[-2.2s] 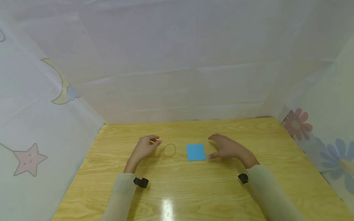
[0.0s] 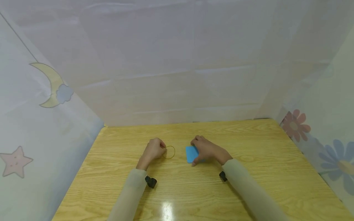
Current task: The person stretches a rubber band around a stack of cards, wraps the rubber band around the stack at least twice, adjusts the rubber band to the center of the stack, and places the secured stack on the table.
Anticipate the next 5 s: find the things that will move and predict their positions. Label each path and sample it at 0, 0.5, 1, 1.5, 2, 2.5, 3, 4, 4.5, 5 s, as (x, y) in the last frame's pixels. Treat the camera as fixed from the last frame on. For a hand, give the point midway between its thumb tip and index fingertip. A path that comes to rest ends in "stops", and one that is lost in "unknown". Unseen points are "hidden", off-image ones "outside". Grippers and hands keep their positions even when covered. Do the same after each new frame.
stack of blue cards: (195, 154) (195, 154) (195, 154) (196, 155) (197, 155) (198, 155) (201, 160) (201, 157) (199, 154) (197, 153)
thin yellow rubber band: (169, 152) (169, 152) (169, 152) (169, 152) (170, 153) (170, 152) (168, 148) (167, 146) (169, 145) (177, 150)
left hand: (170, 150) (169, 150) (170, 150) (169, 150) (168, 155) (169, 147) (168, 144) (171, 140) (171, 142) (180, 146)
right hand: (195, 156) (196, 155) (196, 157) (197, 158) (198, 158) (200, 153) (204, 153) (207, 152) (207, 149) (206, 148)

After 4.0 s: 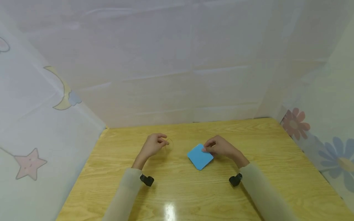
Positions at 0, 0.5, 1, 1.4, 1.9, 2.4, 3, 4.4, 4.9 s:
stack of blue cards: (200, 157) (199, 153) (197, 152) (195, 147) (194, 146) (194, 146) (195, 145) (193, 151) (190, 150)
thin yellow rubber band: (168, 145) (169, 145) (177, 150) (184, 154) (187, 155) (186, 152) hidden (180, 143) (181, 145)
left hand: (171, 140) (171, 142) (179, 146) (188, 151) (192, 157) (189, 155) (190, 151) (183, 139) (185, 142)
right hand: (207, 151) (207, 148) (205, 148) (205, 144) (204, 143) (206, 144) (206, 142) (204, 150) (200, 150)

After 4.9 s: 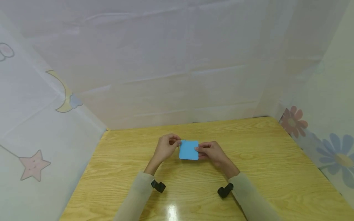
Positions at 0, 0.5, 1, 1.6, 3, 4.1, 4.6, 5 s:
stack of blue cards: (189, 150) (190, 144) (192, 142) (194, 139) (193, 141) (192, 140) (194, 136) (194, 133)
thin yellow rubber band: (181, 145) (185, 142) (185, 141) (190, 141) (192, 141) (191, 139) (192, 137) (193, 133)
left hand: (184, 142) (186, 145) (187, 147) (191, 154) (197, 159) (197, 149) (196, 145) (190, 140)
right hand: (199, 149) (200, 145) (203, 143) (205, 140) (203, 142) (203, 141) (205, 138) (206, 136)

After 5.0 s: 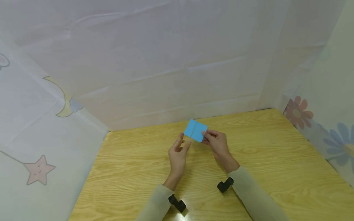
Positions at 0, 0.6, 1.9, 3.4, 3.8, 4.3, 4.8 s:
stack of blue cards: (195, 131) (194, 136) (195, 150) (196, 145) (196, 145) (196, 145) (188, 137)
thin yellow rubber band: (193, 131) (192, 136) (192, 151) (194, 146) (193, 146) (193, 146) (186, 138)
left hand: (190, 138) (189, 139) (192, 144) (193, 150) (193, 149) (193, 151) (188, 144)
right hand: (207, 133) (206, 135) (204, 147) (207, 143) (206, 143) (206, 142) (202, 140)

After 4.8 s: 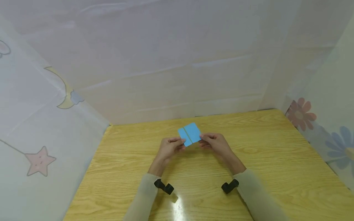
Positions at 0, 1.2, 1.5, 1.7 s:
right hand: (203, 138) (198, 144) stops

